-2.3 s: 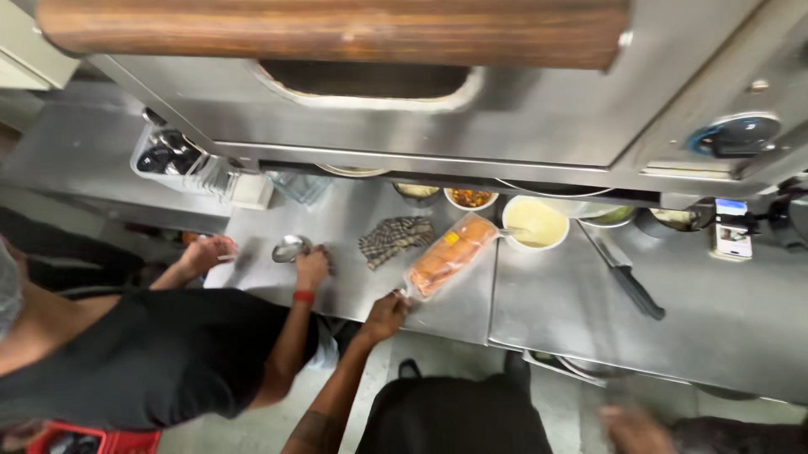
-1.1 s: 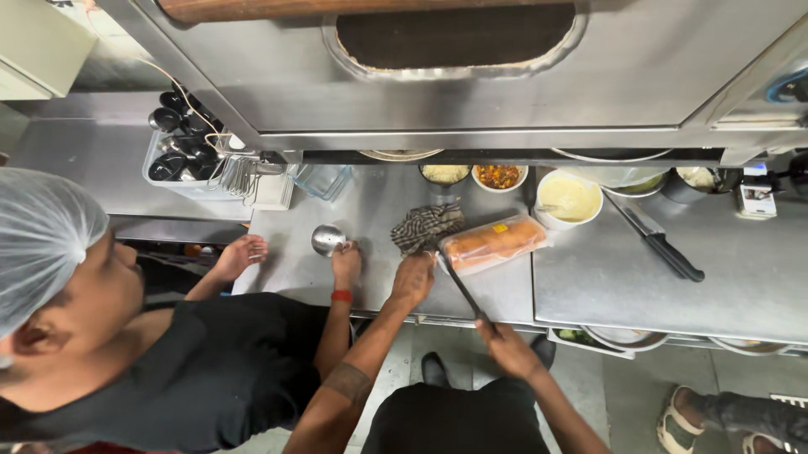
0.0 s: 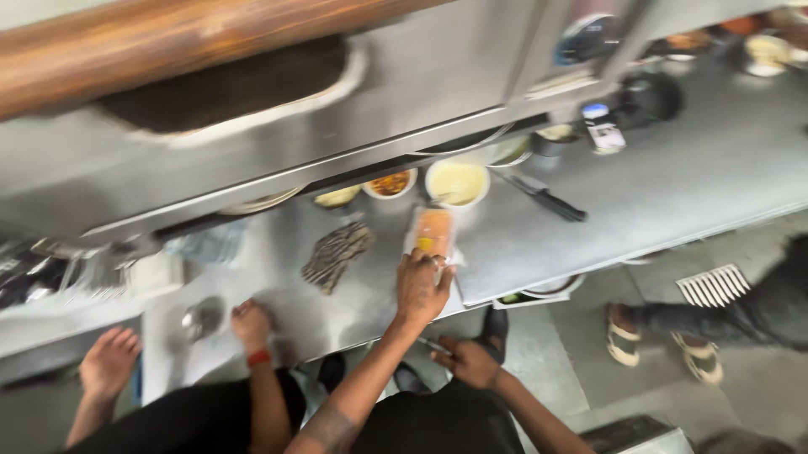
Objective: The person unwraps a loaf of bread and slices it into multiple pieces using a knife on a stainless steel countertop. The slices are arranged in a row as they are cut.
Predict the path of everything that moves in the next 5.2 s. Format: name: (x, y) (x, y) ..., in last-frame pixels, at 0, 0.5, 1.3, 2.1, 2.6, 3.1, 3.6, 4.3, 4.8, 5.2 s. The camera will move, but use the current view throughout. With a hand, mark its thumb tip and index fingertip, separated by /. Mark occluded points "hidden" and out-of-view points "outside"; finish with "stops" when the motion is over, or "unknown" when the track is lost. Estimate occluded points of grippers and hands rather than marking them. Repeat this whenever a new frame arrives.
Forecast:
bread loaf: (432, 242) (434, 253) (417, 254) (389, 250) (355, 255) (355, 255) (363, 255) (365, 284) (369, 282) (377, 293)
clear plastic bread bag: (431, 243) (432, 255) (413, 257) (365, 261) (286, 282) (264, 279) (268, 291) (265, 308) (269, 319) (264, 325)
long serrated bread knife: (436, 346) (498, 352) (519, 326) (459, 287) (451, 288) (450, 286) (463, 284) (448, 269) (417, 293) (417, 293)
knotted plastic scrap: (442, 266) (583, 192) stops
left hand: (450, 272)/(440, 264) (535, 222)/(550, 204) (388, 290)/(392, 239) (327, 276)/(318, 265) (237, 283)/(208, 275) (328, 280)/(302, 241) (335, 289)/(328, 250) (346, 311)/(336, 275) (351, 313)/(341, 276) (330, 319)/(318, 272)
right hand: (432, 353)/(439, 353) (478, 375)/(484, 375) (531, 375)/(532, 384) (479, 326)/(477, 336) (476, 325)/(477, 338) (477, 326)/(480, 340) (492, 315)/(506, 326) (475, 310)/(487, 297) (444, 336)/(456, 326) (454, 338)/(468, 331)

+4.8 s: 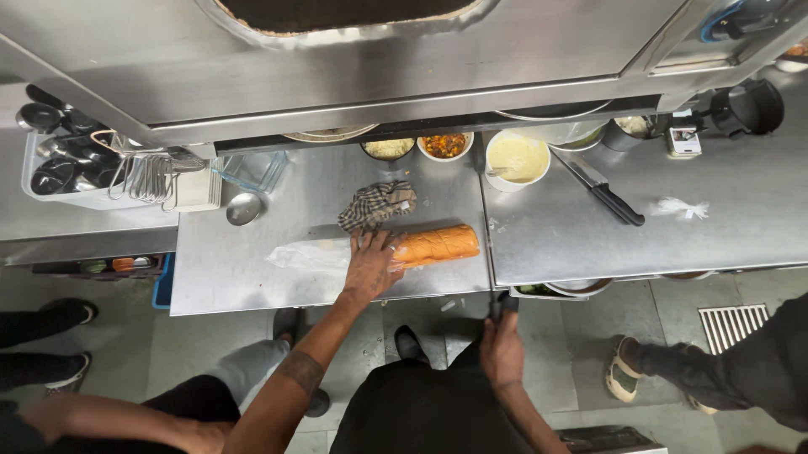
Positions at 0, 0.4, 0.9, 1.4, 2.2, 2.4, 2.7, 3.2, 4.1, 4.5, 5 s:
bread loaf: (428, 247) (431, 261) (431, 261) (431, 261) (431, 261) (431, 261) (431, 261) (431, 261) (432, 263) (409, 266) (308, 256)
clear plastic bread bag: (324, 256) (317, 260) (302, 261) (311, 280) (723, 229) (711, 238) (741, 227) (743, 156) stops
long serrated bread knife: (491, 271) (497, 270) (483, 250) (521, 243) (542, 227) stops
checkered cloth: (377, 204) (377, 204) (377, 204) (377, 204) (377, 204) (377, 204) (387, 224) (447, 200) (579, 390) (534, 361) (364, 251)
left hand: (402, 273)/(403, 234) (379, 273)/(380, 223) (338, 263)/(332, 238) (291, 258)/(294, 247) (533, 279)/(521, 252) (457, 269)/(451, 250) (392, 242)/(372, 216) (436, 200)/(428, 188) (402, 284)/(419, 237) (390, 281)/(395, 266) (308, 286)/(302, 266)
right hand: (488, 321)/(502, 315) (500, 326)/(515, 323) (487, 303)/(500, 297) (546, 282)/(559, 268) (684, 253)/(699, 241) (680, 258)/(691, 241) (697, 250)/(704, 247) outside (611, 389)/(567, 345) (553, 346)/(543, 335) (337, 271)/(336, 239)

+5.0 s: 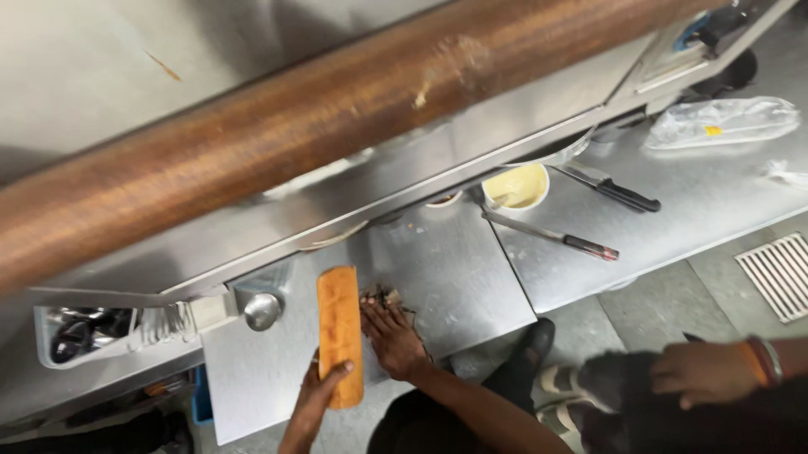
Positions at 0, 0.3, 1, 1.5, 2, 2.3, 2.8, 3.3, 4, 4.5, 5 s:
bread loaf: (340, 335) (351, 357) (410, 326) (448, 278) (458, 296) (458, 297) (382, 317) (376, 333) (398, 301) (391, 295) (382, 294)
checkered cloth: (390, 310) (414, 243) (632, 367) (574, 269) (549, 288) (548, 288) (485, 290) (653, 332) (497, 285) (478, 261) (478, 261)
left hand: (349, 367)/(337, 346) (360, 384)/(346, 357) (406, 352)/(399, 332) (438, 322)/(418, 271) (446, 334)/(427, 284) (466, 309)/(444, 277) (386, 313)/(387, 303) (382, 326)/(374, 318) (410, 307)/(387, 271) (410, 311)/(381, 267) (403, 308)/(379, 264)
right hand: (371, 340)/(361, 308) (393, 260)/(398, 231) (636, 339)/(651, 341) (572, 276)/(586, 258) (554, 289)/(562, 270) (553, 287)/(557, 268) (455, 287)/(445, 266) (660, 329)/(645, 320) (507, 264)/(513, 250) (521, 276)/(520, 263) (530, 294)/(526, 275)

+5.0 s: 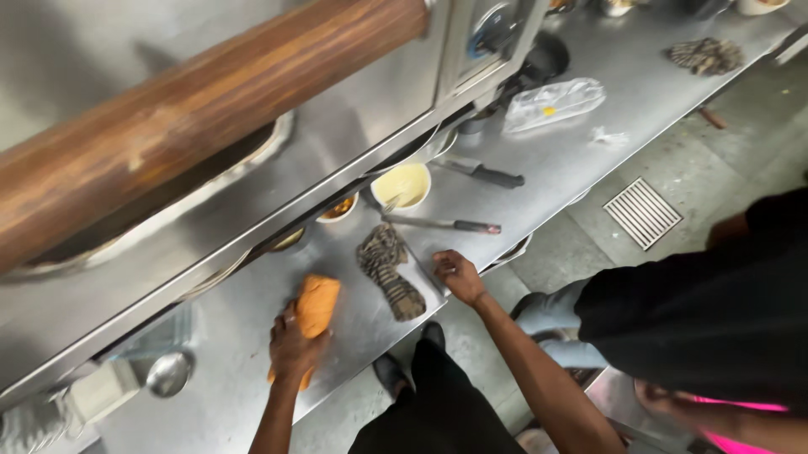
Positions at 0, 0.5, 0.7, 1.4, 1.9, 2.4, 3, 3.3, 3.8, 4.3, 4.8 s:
bread loaf: (304, 328) (318, 329) (315, 335) (297, 346) (298, 354) stops
long serrated bread knife: (443, 223) (445, 224) (428, 265) (366, 322) (348, 335) (350, 334) (349, 337) (343, 328) (354, 339) (340, 315) (340, 312)
left hand: (329, 334)/(291, 299) (343, 336)/(307, 299) (341, 336)/(308, 303) (331, 345)/(323, 310) (336, 348)/(326, 315) (338, 347)/(328, 315) (340, 349)/(329, 314) (341, 346)/(329, 315) (341, 334)/(329, 313) stops
right hand: (443, 275)/(435, 259) (478, 239)/(481, 227) (458, 287)/(464, 292) (403, 348)/(397, 357) (376, 352)/(387, 345) (380, 357)/(387, 350) (379, 362)/(390, 358) (372, 350)/(383, 345) (384, 364)/(394, 356) (369, 340)/(379, 333) (361, 331)/(373, 321)

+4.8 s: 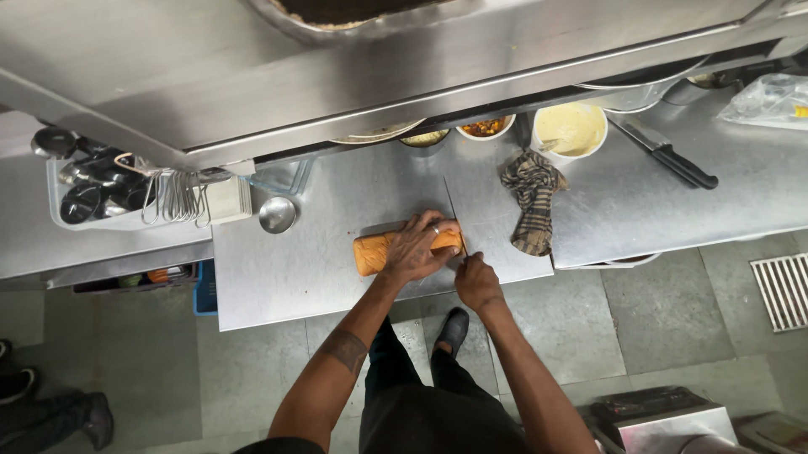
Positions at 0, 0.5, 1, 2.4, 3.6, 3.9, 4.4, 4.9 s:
long serrated bread knife: (460, 235) (463, 246) (465, 250) (484, 267) (468, 280) (467, 274) (457, 245) (465, 258)
left hand: (457, 254)/(455, 230) (457, 256)/(453, 233) (461, 251)/(454, 231) (447, 255)/(450, 227) stops
right hand: (461, 263)/(473, 262) (465, 275)/(474, 274) (467, 281)/(477, 280) (482, 306)/(487, 312) (467, 320)/(479, 324) (466, 316)/(478, 320) (458, 284)/(472, 284) (466, 299)/(478, 299)

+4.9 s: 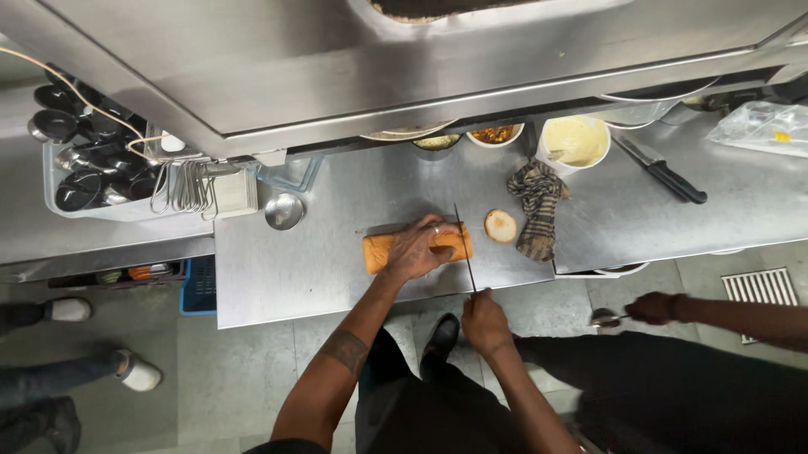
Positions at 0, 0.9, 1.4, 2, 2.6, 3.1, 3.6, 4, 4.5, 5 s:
long serrated bread knife: (468, 262) (466, 246) (461, 243) (459, 238) (462, 243) (468, 280) (468, 286) (468, 292) (468, 279) (466, 273)
round bread slice: hidden hidden hidden hidden hidden hidden hidden hidden (467, 238) (500, 223)
right hand: (468, 302)/(479, 303) (469, 281)/(478, 286) (460, 274)/(472, 279) (460, 268)/(471, 273) (459, 278)/(476, 281) (470, 315)/(484, 310) (465, 315)/(480, 303) (464, 317)/(475, 309) (467, 305)/(472, 310) (469, 316)/(481, 318)

